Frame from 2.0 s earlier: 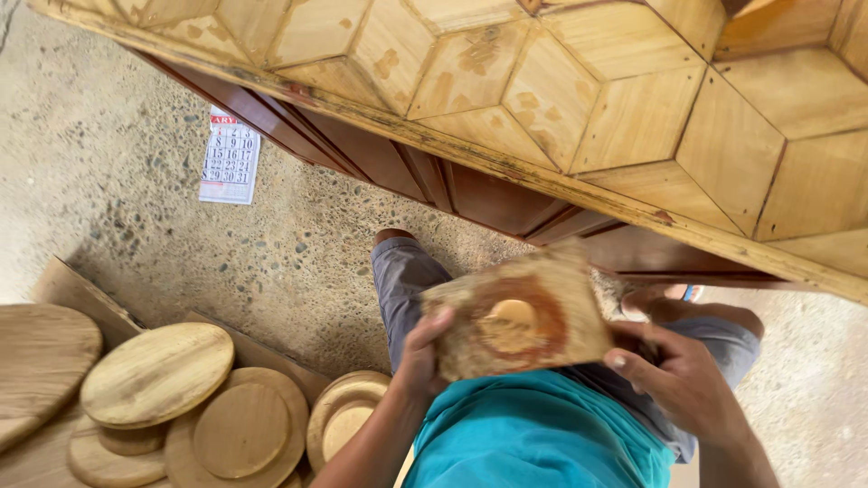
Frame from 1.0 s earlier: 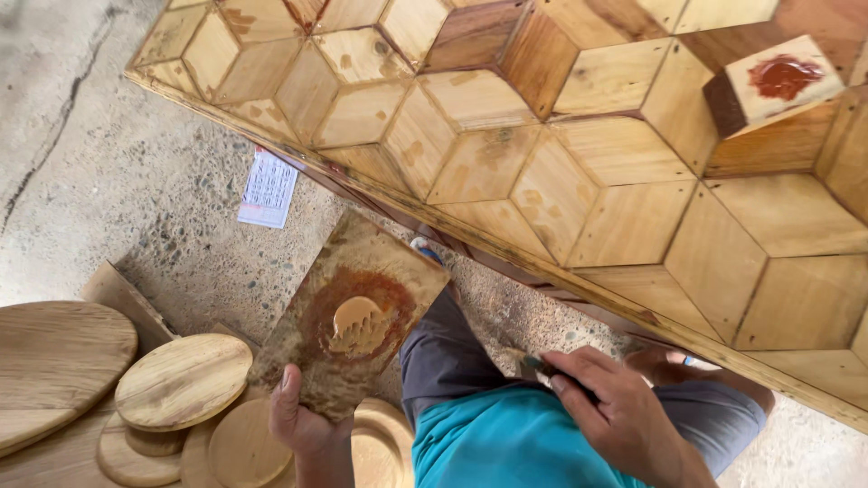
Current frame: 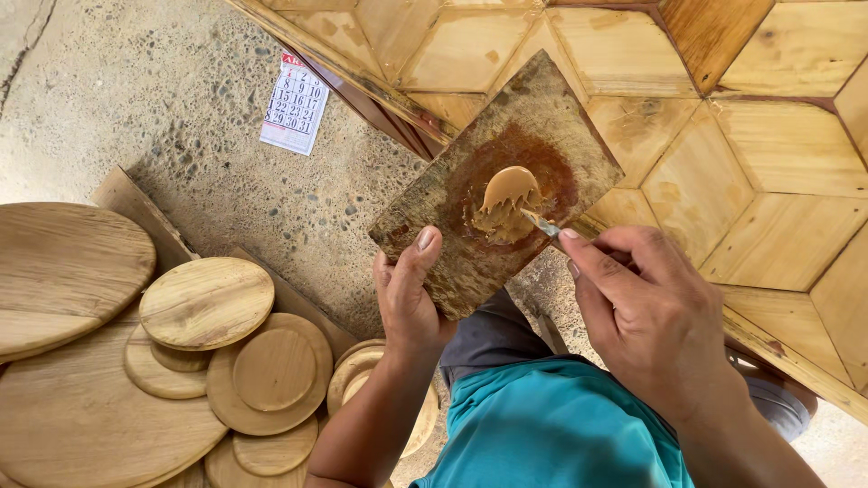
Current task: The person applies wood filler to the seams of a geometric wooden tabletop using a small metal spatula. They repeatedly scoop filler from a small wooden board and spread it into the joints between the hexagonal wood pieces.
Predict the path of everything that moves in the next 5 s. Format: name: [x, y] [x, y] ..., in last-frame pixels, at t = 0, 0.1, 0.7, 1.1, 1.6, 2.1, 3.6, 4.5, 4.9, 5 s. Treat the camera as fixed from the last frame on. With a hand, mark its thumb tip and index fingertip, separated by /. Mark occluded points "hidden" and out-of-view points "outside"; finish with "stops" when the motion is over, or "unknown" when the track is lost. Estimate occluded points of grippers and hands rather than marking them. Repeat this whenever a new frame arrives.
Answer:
small wooden board with tan filler: [496, 190] [495, 192] [457, 302] [485, 304] [490, 299] [488, 305] [479, 304] stops
small metal spatula: [548, 228] [545, 230] [653, 214] [681, 30] [671, 43] [674, 37] [666, 32] [687, 27] [690, 68] [682, 19]
left hand: [474, 283]/[435, 241] [473, 287]/[434, 243] [398, 315]/[408, 289] [453, 283]/[463, 276] [456, 279]/[465, 275] [454, 278]/[457, 278] [446, 283]/[450, 281] stops
right hand: [576, 265]/[565, 233] [571, 269]/[560, 237] [655, 228]/[652, 194] [691, 43]/[681, 28] [685, 53]/[672, 47] [691, 63]/[675, 59] [718, 26]/[683, 32] [734, 31]/[701, 37] [742, 46]/[706, 54] [730, 20]/[698, 27]

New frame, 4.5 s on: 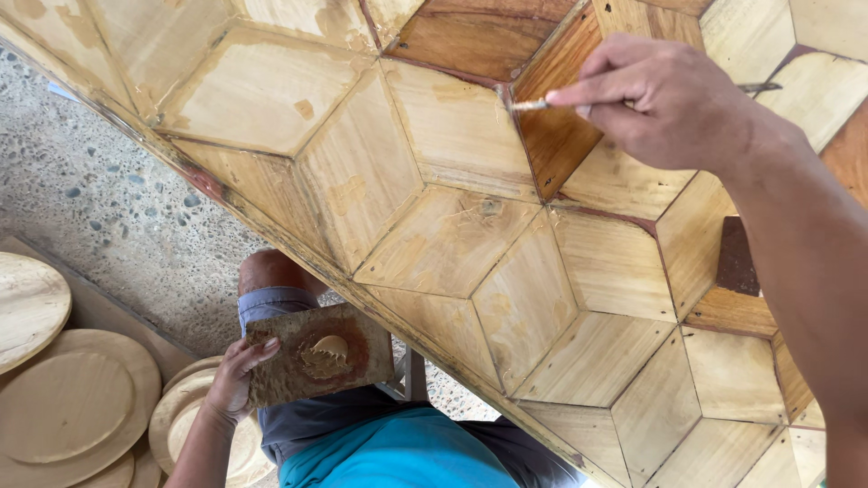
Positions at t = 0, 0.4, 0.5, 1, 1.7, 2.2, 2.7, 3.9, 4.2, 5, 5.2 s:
small wooden board with tan filler: [320, 354] [320, 353] [319, 353] [321, 352] [322, 351] [326, 356] [326, 355] [325, 355] [226, 412] [252, 487] outside
small metal spatula: [540, 104] [539, 148] [536, 93] [548, 125] [510, 76] [518, 86] [534, 86] [486, 68] [468, 60] [480, 58] [474, 78]
left hand: [280, 331]/[292, 321] [278, 331]/[288, 324] [278, 332]/[288, 324] [278, 332]/[287, 324] [279, 334]/[291, 323] [274, 338]/[295, 329] [278, 336]/[297, 328] [277, 334]/[287, 321] [166, 437]/[186, 401] outside/[214, 487] outside
right hand: [581, 122]/[551, 118] [586, 138]/[554, 137] [578, 109]/[550, 106] [574, 124]/[548, 119] [547, 95]/[523, 84] [539, 116]/[525, 103] [550, 122]/[533, 112] [522, 82]/[497, 74] [516, 29]/[484, 52] [525, 25]/[500, 50] [514, 32]/[492, 61]

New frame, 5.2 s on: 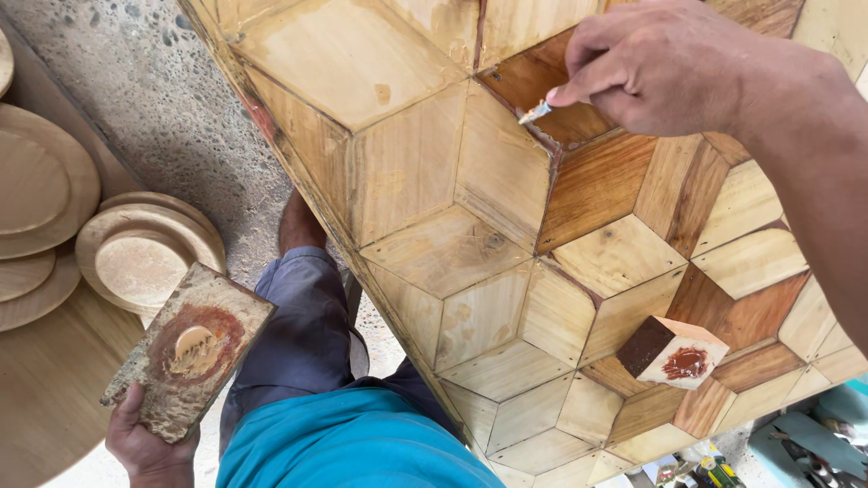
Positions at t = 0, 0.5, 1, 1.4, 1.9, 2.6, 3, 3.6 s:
small wooden board with tan filler: [189, 351] [197, 342] stops
small metal spatula: [541, 110] [531, 94] [518, 98] [509, 81] [543, 110] [523, 110] [514, 81] [508, 78]
left hand: [128, 375]/[152, 338] [134, 363]/[157, 330] [137, 360]/[159, 325] [137, 366]/[159, 333] [133, 367]/[159, 334] [135, 360]/[158, 326] stops
right hand: [597, 92]/[564, 105] [597, 91]/[563, 103] [554, 124]/[533, 110] [566, 56]/[533, 75] [603, 94]/[565, 105] [573, 90]/[535, 96] [550, 98]/[524, 96] [564, 74]/[533, 85]

